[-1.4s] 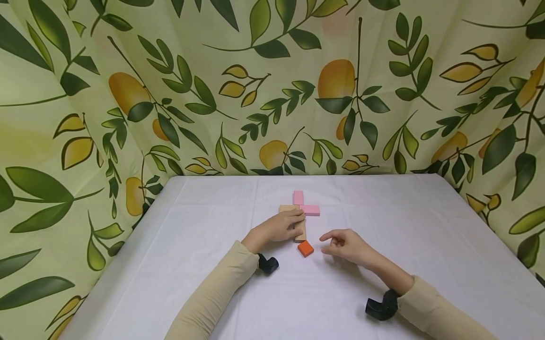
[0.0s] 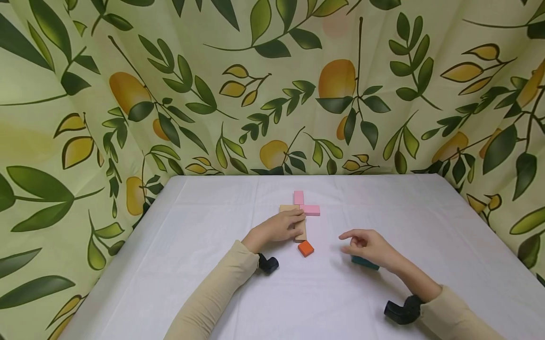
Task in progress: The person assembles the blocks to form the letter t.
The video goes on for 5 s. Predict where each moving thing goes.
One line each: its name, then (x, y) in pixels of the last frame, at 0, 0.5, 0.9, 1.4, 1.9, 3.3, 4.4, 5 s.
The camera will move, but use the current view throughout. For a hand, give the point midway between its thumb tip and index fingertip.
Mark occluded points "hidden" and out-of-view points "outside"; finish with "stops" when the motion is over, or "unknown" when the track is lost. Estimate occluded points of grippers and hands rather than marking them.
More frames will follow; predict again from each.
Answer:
blue rectangular block: (364, 262) (364, 262) (364, 262) (364, 262) (364, 262) (365, 258) (357, 254) (351, 254)
right hand: (344, 247) (351, 247) (357, 248) (365, 251) (370, 256) (371, 265) (363, 259) (357, 259)

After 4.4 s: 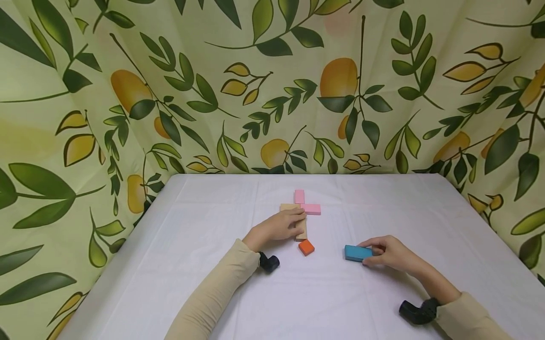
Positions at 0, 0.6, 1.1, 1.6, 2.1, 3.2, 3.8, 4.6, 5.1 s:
blue rectangular block: (359, 253) (353, 254) (348, 254) (344, 254) (341, 254) (335, 255) (332, 256) stops
right hand: (364, 259) (358, 258) (354, 259) (350, 259) (348, 259) (338, 259) stops

